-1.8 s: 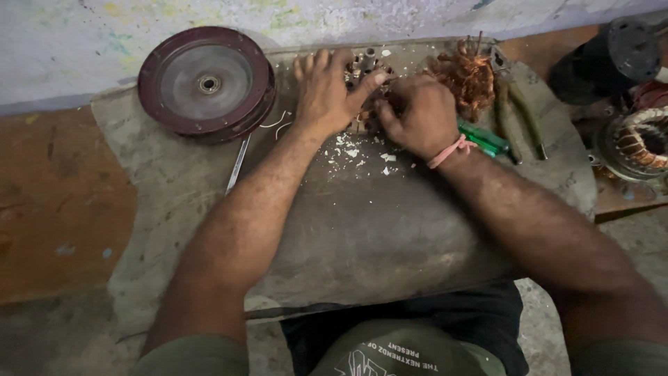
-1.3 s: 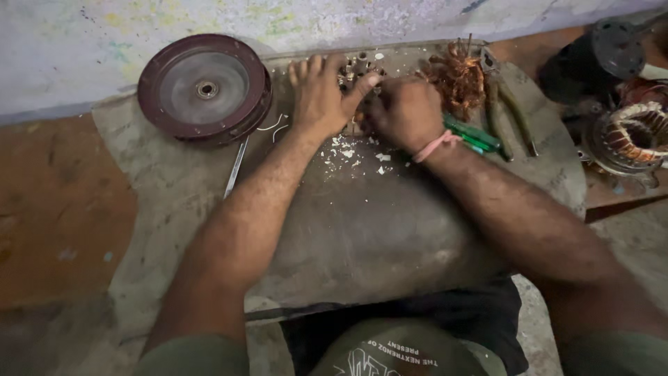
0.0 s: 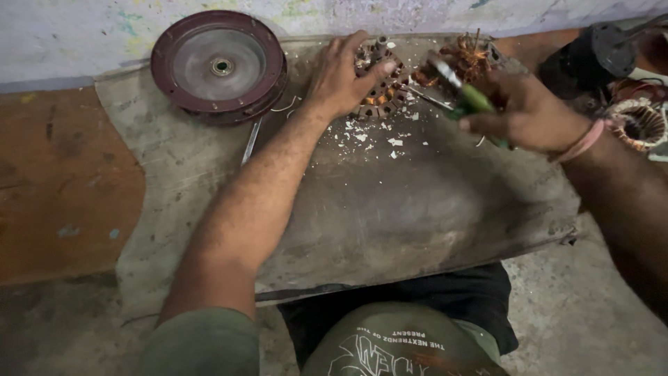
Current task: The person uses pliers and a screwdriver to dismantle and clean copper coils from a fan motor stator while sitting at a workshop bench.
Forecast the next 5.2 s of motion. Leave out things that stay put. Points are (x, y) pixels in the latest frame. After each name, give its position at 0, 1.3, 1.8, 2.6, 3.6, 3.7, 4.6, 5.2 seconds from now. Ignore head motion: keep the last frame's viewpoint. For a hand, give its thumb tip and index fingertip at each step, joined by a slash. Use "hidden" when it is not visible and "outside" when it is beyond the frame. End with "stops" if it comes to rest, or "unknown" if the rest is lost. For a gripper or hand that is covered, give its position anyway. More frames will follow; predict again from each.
green-handled cutting pliers: (475, 98) (440, 114) (437, 115) (435, 114) (442, 108) (442, 110) (438, 109) (433, 114)
left hand: (389, 70)/(364, 34) (390, 68)/(368, 41) (387, 68)/(366, 40) (388, 67)/(367, 44) (387, 70)/(366, 45) (387, 70)/(367, 44) (389, 72)/(366, 47) (391, 76)/(368, 50)
right hand: (463, 127)/(473, 123) (423, 114)/(433, 129) (432, 130)/(437, 131) (426, 137)/(443, 130) (441, 103)/(442, 125) (446, 104)/(442, 125) (434, 129)/(445, 138) (435, 144)/(459, 137)

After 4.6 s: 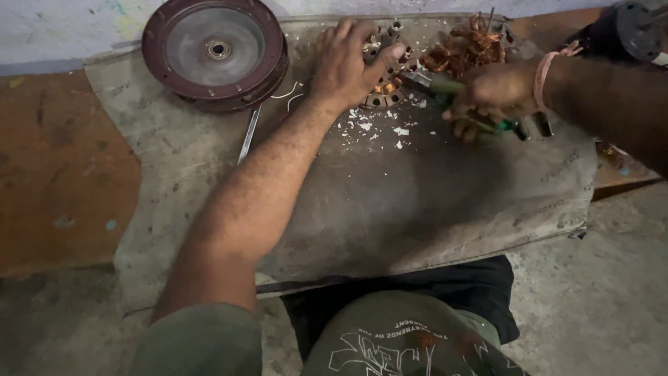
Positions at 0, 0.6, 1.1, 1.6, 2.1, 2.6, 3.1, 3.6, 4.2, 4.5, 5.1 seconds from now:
green-handled cutting pliers: (449, 95) (442, 100) (439, 105) (447, 102) (448, 98) (448, 100) (444, 98) (440, 100) (436, 102) (436, 140) (430, 132)
left hand: (397, 54)/(373, 27) (400, 59)/(375, 30) (393, 50)/(373, 25) (396, 52)/(374, 31) (394, 54)/(376, 25) (393, 53)/(376, 35) (389, 49)/(378, 33) (391, 52)/(375, 34) (392, 46)/(377, 29) (393, 43)/(375, 23) (388, 44)/(367, 13)
right hand: (444, 117)/(454, 126) (443, 133)/(469, 125) (430, 128)/(454, 92) (450, 110)/(443, 121) (452, 113)/(448, 104) (442, 115)/(447, 118) (438, 117)/(444, 113) (425, 127)/(443, 101) (447, 115)/(455, 79) (427, 156)/(447, 123) (408, 75)/(388, 63)

